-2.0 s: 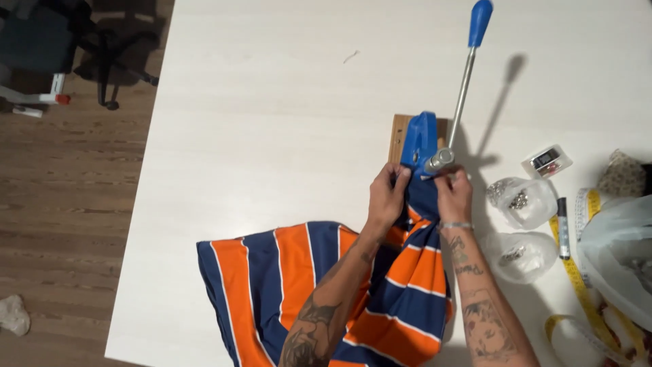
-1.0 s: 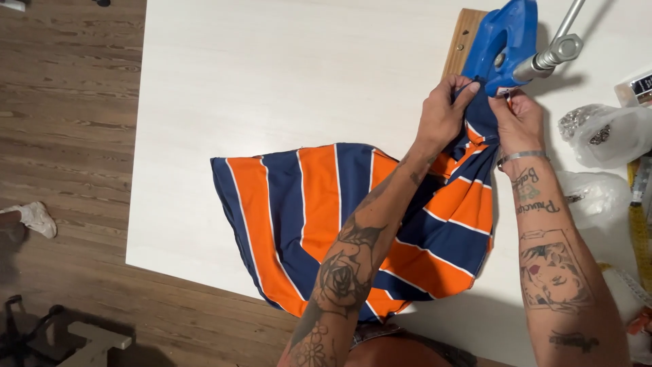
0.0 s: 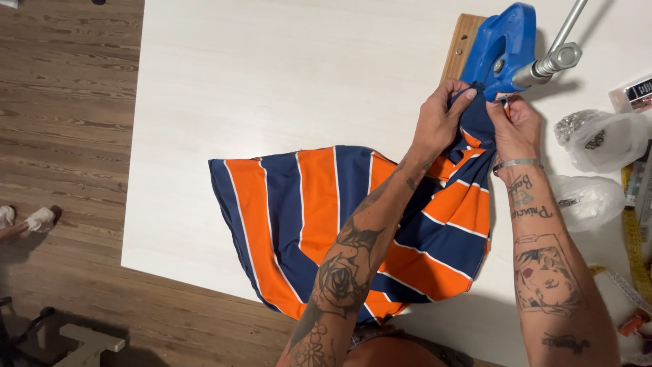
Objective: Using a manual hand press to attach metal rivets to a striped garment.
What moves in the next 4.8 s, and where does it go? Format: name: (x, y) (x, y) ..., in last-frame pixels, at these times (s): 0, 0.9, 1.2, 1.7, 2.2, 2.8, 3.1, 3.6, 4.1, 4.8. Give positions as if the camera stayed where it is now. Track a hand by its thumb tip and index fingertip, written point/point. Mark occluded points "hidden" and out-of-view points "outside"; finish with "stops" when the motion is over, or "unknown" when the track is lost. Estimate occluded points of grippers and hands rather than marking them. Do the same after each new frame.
left hand: (472, 90)/(471, 95) (471, 86)/(471, 95) (471, 86)/(472, 95) (471, 86)/(475, 94) (472, 83)/(474, 93) (472, 85)/(472, 92) (470, 87)/(460, 80) (467, 107)/(482, 102) (461, 108)/(494, 104) (466, 121)/(491, 108)
right hand: (487, 95)/(490, 85) (487, 92)/(486, 88) (489, 91)/(488, 84) (493, 91)/(491, 83) (492, 89)/(489, 85) (484, 92)/(485, 86) (487, 97)/(489, 94) (477, 97)/(482, 106) (477, 97)/(480, 99) (541, 140)/(548, 130)

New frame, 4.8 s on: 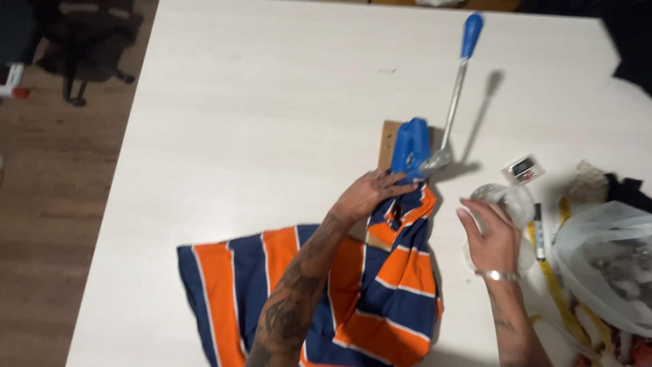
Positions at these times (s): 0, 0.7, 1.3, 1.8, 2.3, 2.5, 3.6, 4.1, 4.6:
small metal rivet: hidden hidden hidden hidden hidden hidden (496, 196) (416, 182) (432, 188)
left hand: (402, 196)/(419, 185) (402, 188)/(424, 180) (401, 187)/(424, 182) (400, 186)/(424, 184) (395, 188)/(422, 188) (398, 187)/(425, 187) stops
right hand: (460, 208)/(463, 200) (417, 179)/(421, 179) (418, 180)/(419, 182) (419, 182)/(419, 181) (527, 224)/(526, 218) (501, 210)/(498, 205) (495, 199)/(503, 191) (413, 181)/(431, 172) (414, 183)/(425, 176)

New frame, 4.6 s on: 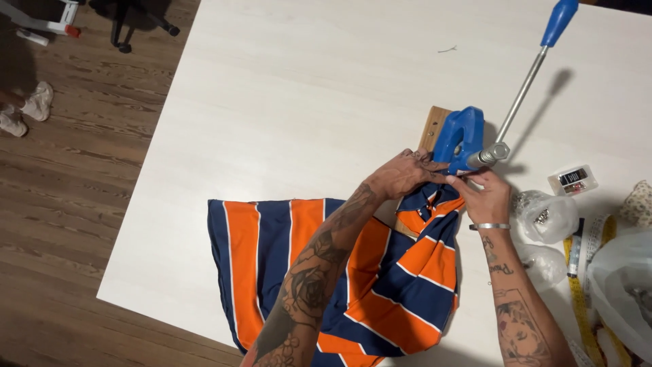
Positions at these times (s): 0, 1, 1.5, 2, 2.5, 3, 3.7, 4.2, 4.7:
orange and navy striped garment: (344, 275) (343, 272) (328, 279) (328, 284) (333, 291) (329, 291) (340, 340) (342, 334) (330, 280)
small metal rivet: (464, 185) (497, 204) (470, 189) (445, 174) hidden hidden hidden hidden hidden
left hand: (431, 176)/(455, 179) (431, 192)/(451, 178) (395, 336)/(422, 339) (387, 357)/(411, 349) (403, 342)/(431, 349) (383, 362)/(406, 355) outside/(470, 363) (392, 307)/(415, 321) (417, 234)/(413, 246)
right hand: (446, 177)/(459, 172) (489, 213)/(510, 203) (468, 202)/(486, 192) (445, 177)/(458, 170) (467, 211)/(471, 200) (441, 177)/(445, 173) outside (479, 326)/(470, 327) (442, 246)/(439, 251)

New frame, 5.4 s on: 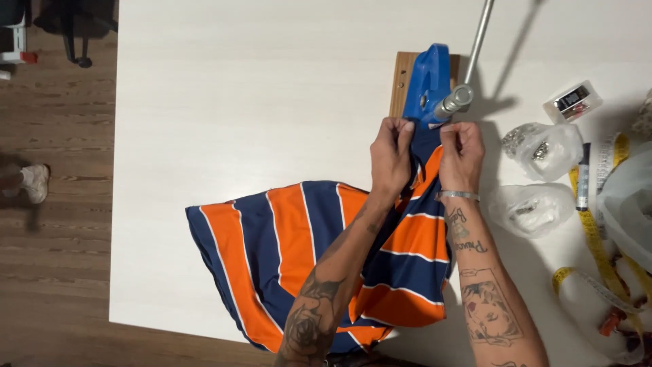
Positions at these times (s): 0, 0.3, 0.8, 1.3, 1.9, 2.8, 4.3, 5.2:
left hand: (409, 121)/(407, 130) (410, 118)/(408, 127) (414, 116)/(414, 122) (416, 118)/(415, 129) (418, 123)/(415, 125) (419, 147)/(442, 136) (407, 147)/(434, 134) (414, 154)/(435, 137)
right hand: (448, 124)/(449, 130) (448, 117)/(451, 120) (450, 118)/(456, 107) (448, 117)/(453, 113) (444, 128)/(448, 114) (442, 128)/(437, 126) (488, 254)/(495, 234) (496, 217)/(502, 213)

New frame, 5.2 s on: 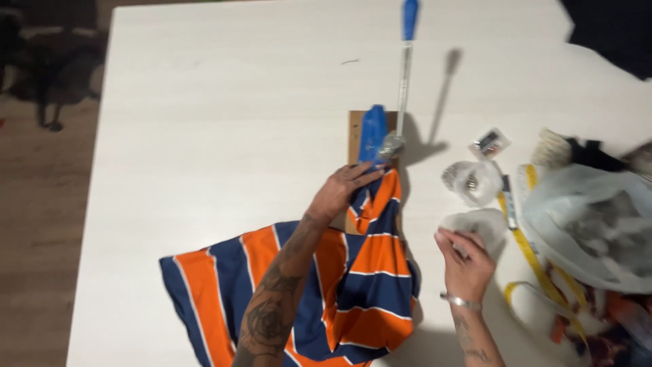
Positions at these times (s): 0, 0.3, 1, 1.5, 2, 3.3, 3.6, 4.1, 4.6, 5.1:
small metal rivet washer: (438, 234) (387, 171) hidden hidden hidden hidden hidden hidden hidden hidden
right hand: (439, 234)/(443, 230) (388, 175)/(391, 172) (383, 168)/(385, 169) (380, 169)/(384, 169) (382, 169)/(388, 166) stops

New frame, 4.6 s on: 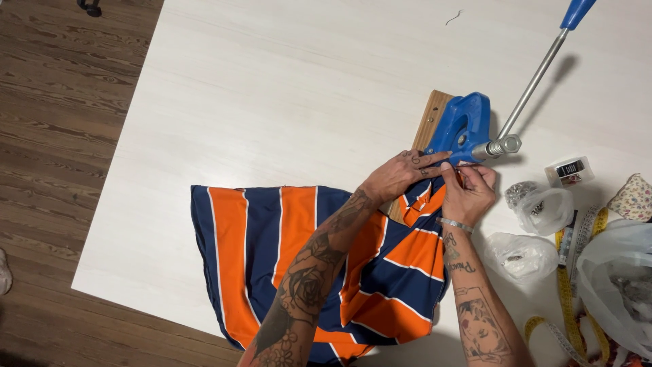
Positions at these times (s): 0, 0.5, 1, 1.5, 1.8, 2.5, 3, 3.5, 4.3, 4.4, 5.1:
orange and navy striped garment: (326, 263) (326, 263) (326, 263) (326, 262) (326, 263) (334, 259) (330, 260) (328, 252) (328, 251) (328, 252) (333, 243)
metal press lever with blue grip: (551, 53) (551, 53) (551, 53) (551, 53) (551, 53) (568, 50) (548, 184) (518, 204) (497, 230) (492, 231) (495, 217)
right hand: (443, 164)/(456, 164) (445, 163)/(457, 163) (447, 163)/(457, 163) (446, 164)/(458, 161) (444, 167)/(462, 164) outside (636, 187)/(587, 231) (562, 269)/(520, 265) (511, 301)/(483, 284) (495, 282)/(482, 285) (527, 258)/(504, 260)

